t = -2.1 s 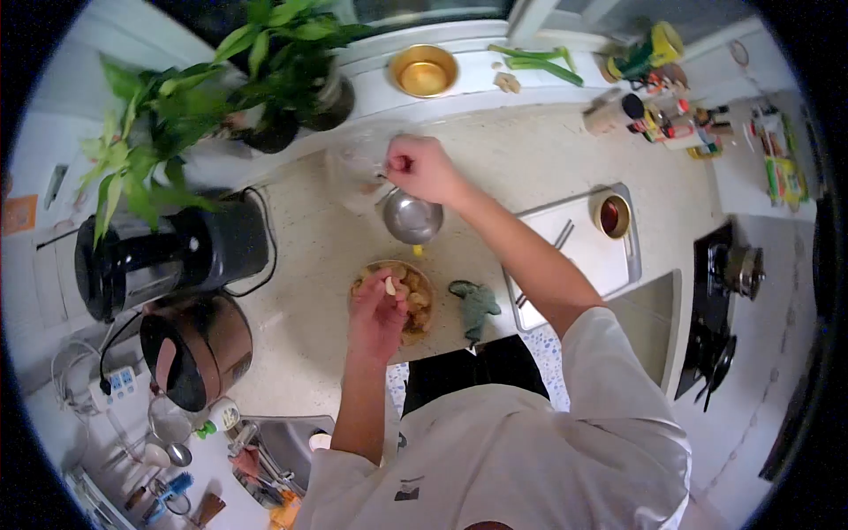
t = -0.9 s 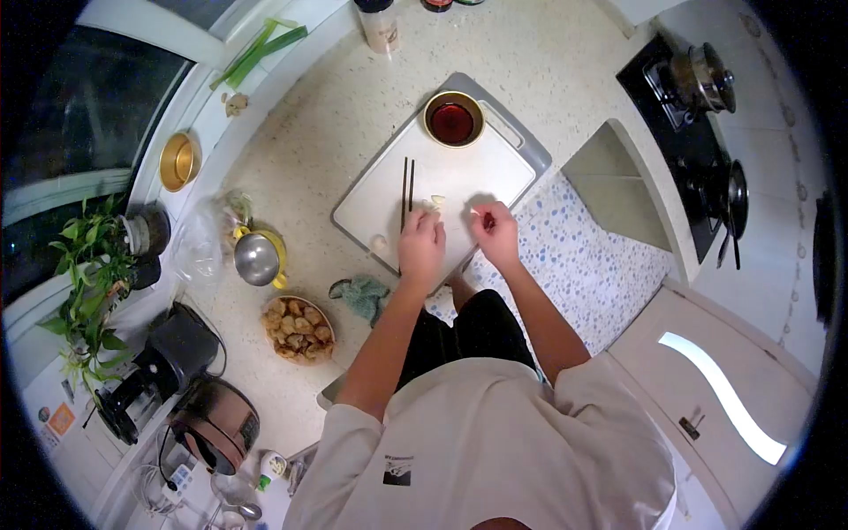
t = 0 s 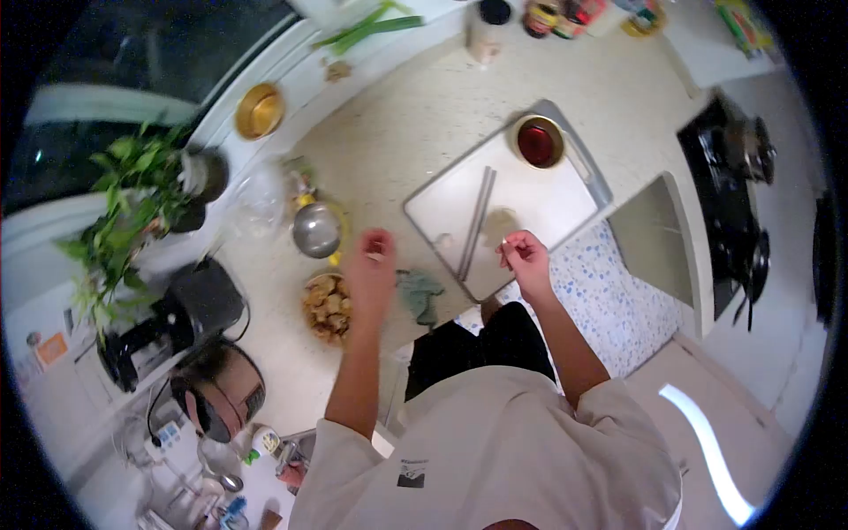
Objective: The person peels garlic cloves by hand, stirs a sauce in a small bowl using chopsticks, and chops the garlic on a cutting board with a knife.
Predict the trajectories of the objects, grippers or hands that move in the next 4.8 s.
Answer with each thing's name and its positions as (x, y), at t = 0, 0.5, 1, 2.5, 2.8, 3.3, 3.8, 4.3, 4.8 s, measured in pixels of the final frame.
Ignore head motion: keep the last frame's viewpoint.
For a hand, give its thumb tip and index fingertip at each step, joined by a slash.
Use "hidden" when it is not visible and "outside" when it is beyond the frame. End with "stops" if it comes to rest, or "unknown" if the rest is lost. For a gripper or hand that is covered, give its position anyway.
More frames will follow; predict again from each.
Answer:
garlic clove: (505, 241) (400, 252) (448, 251) (560, 304) (551, 303) (527, 294) (516, 281) (525, 285) (533, 292)
left hand: (387, 238)/(384, 236) (253, 216)/(248, 211) (442, 254)/(449, 252) (553, 296)/(559, 304) (544, 298)/(552, 304) (522, 288)/(525, 296) (511, 285)/(510, 283) (522, 292)/(519, 284) (529, 301)/(526, 289)
right hand: (503, 247)/(503, 237) (404, 260)/(401, 248) (449, 262)/(452, 250) (550, 318)/(552, 294) (542, 314)/(542, 291) (520, 302)/(520, 280) (526, 291)/(521, 277) (535, 294)/(533, 282) (543, 296)/(540, 289)

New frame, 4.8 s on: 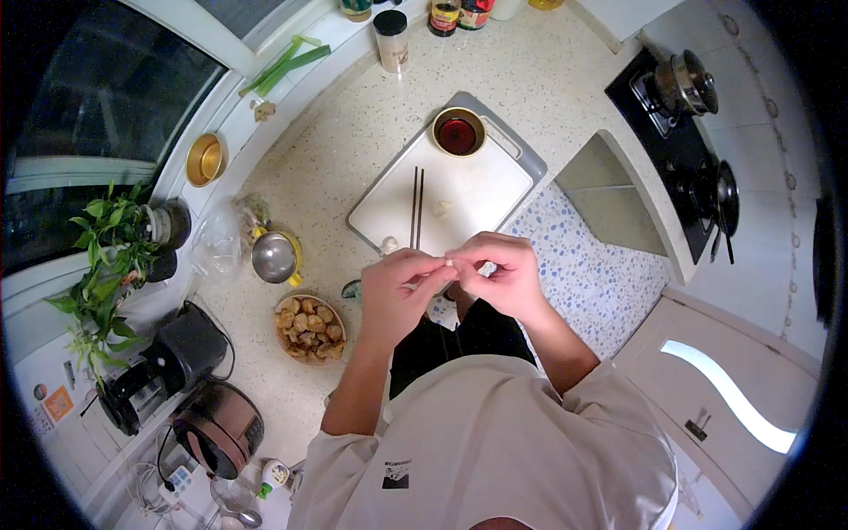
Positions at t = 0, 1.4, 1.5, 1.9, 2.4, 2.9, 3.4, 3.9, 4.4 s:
garlic clove: (449, 262) (455, 257) (455, 253) (458, 253) (456, 246) (465, 255) (462, 242) (456, 244) (467, 236)
left hand: (449, 272)/(442, 262) (452, 262)/(456, 260) (451, 260)/(455, 258) (450, 254)/(455, 262) (447, 241)/(454, 241) (456, 253)/(466, 248) (450, 240)/(456, 233) (454, 243)/(455, 231) (461, 244)/(460, 232)
right hand: (460, 264)/(452, 258) (469, 261)/(460, 246) (468, 259)/(463, 243) (472, 265)/(473, 257) (462, 258)/(468, 246) (472, 260)/(475, 250) (472, 250)/(478, 243) (468, 248)/(466, 239) (477, 241)/(476, 235)

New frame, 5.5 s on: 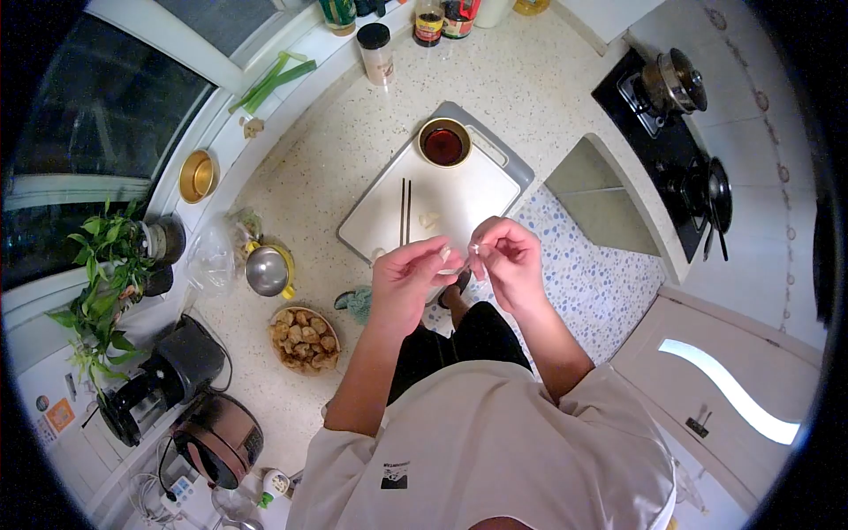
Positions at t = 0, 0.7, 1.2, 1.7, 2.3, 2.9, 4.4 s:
garlic clove: (445, 250) (438, 253) (445, 264) (441, 268) (450, 270) (446, 265) (456, 259)
left hand: (436, 256)/(443, 236) (424, 251)/(440, 241) (438, 264)/(443, 251) (435, 264)/(441, 259) (439, 266)/(449, 259) (436, 255)/(452, 254) (450, 261)/(454, 248)
right hand: (479, 249)/(482, 247) (450, 265)/(448, 246) (456, 266)/(453, 256) (451, 268)/(451, 260) (460, 272)/(466, 268) (465, 275)/(463, 255) (469, 261)/(473, 257)

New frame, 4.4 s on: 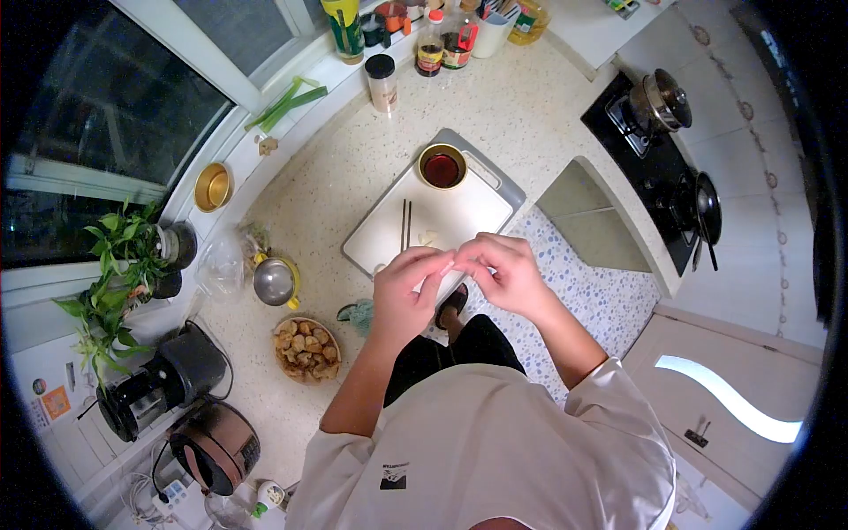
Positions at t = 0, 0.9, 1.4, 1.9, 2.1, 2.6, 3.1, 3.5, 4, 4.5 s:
garlic clove: (450, 262) (446, 261) (449, 274) (451, 269) (453, 269) (443, 258) (442, 264) (439, 271) stops
left hand: (446, 265)/(449, 253) (436, 258)/(445, 252) (439, 264)/(447, 269) (441, 267)/(455, 259) (441, 270)/(455, 259) (439, 267)/(441, 248) (437, 271)/(434, 258) (435, 280)/(431, 263) (426, 277)/(417, 251) (430, 278)/(429, 248)
right hand: (462, 264)/(465, 260) (456, 269)/(451, 249) (460, 269)/(462, 268) (462, 264)/(462, 260) (466, 258)/(463, 256) (462, 266)/(469, 255) (453, 266)/(455, 262) (447, 274)/(449, 266) (460, 274)/(460, 270) (449, 280)/(452, 265)

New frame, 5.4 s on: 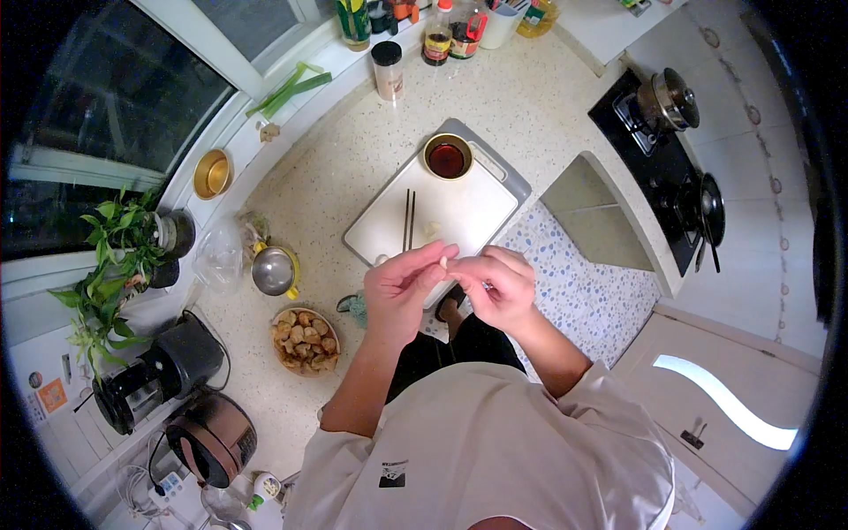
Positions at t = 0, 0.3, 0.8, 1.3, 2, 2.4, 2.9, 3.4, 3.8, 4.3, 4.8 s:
partial garlic bulb: (382, 260) (382, 260) (382, 260) (382, 260) (382, 260) (382, 260) (382, 260) (382, 260) (342, 275) (295, 294) (231, 329)
garlic clove: (444, 262) (444, 261) (446, 261) (446, 259) (445, 252) (450, 246) (458, 247) (434, 233) hidden hidden hidden
left hand: (440, 269)/(440, 243) (441, 267)/(440, 242) (441, 267)/(442, 243) (443, 266)/(441, 242) (436, 258)/(436, 235) (442, 254)/(443, 228) (451, 249)/(452, 223) (441, 244)/(443, 235) (389, 261)/(385, 249) (318, 288)/(309, 282) (245, 325)/(239, 320)
right hand: (453, 272)/(452, 266) (454, 271)/(453, 264) (453, 269)/(454, 265) (455, 263)/(457, 256) (466, 257)/(472, 251) (462, 260)/(463, 246) (493, 229)/(491, 230) (483, 246)/(483, 255) (457, 226)/(462, 240) (275, 244)/(279, 248) (229, 275)/(226, 270)

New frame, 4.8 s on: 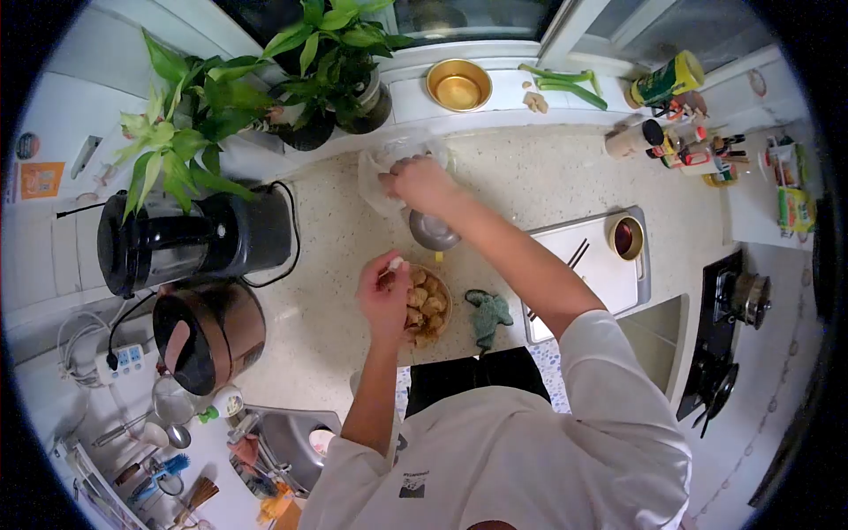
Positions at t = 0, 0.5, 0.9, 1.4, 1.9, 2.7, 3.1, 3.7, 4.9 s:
pair of dark chopsticks: (560, 277) (560, 277) (560, 277) (560, 277) (560, 277) (560, 263) (541, 268) (612, 296) (655, 264)
partial garlic bulb: (395, 264) (394, 240) (443, 179) (491, 122) (524, 84) stops
left hand: (403, 266)/(394, 255) (401, 243)/(389, 230) (513, 157)/(510, 136) (530, 84)/(528, 78) (589, 274)/(593, 262) (564, 279)/(569, 267) (540, 287)/(534, 280) (618, 306)/(618, 304) (615, 251)/(609, 229)
right hand: (398, 195)/(396, 186) (399, 193)/(385, 180) (530, 253)/(527, 243) (562, 322)/(563, 316) (587, 303)/(591, 286) (599, 296)/(601, 286) (594, 329)/(598, 320) (606, 332)/(627, 309) (667, 253)/(658, 261)

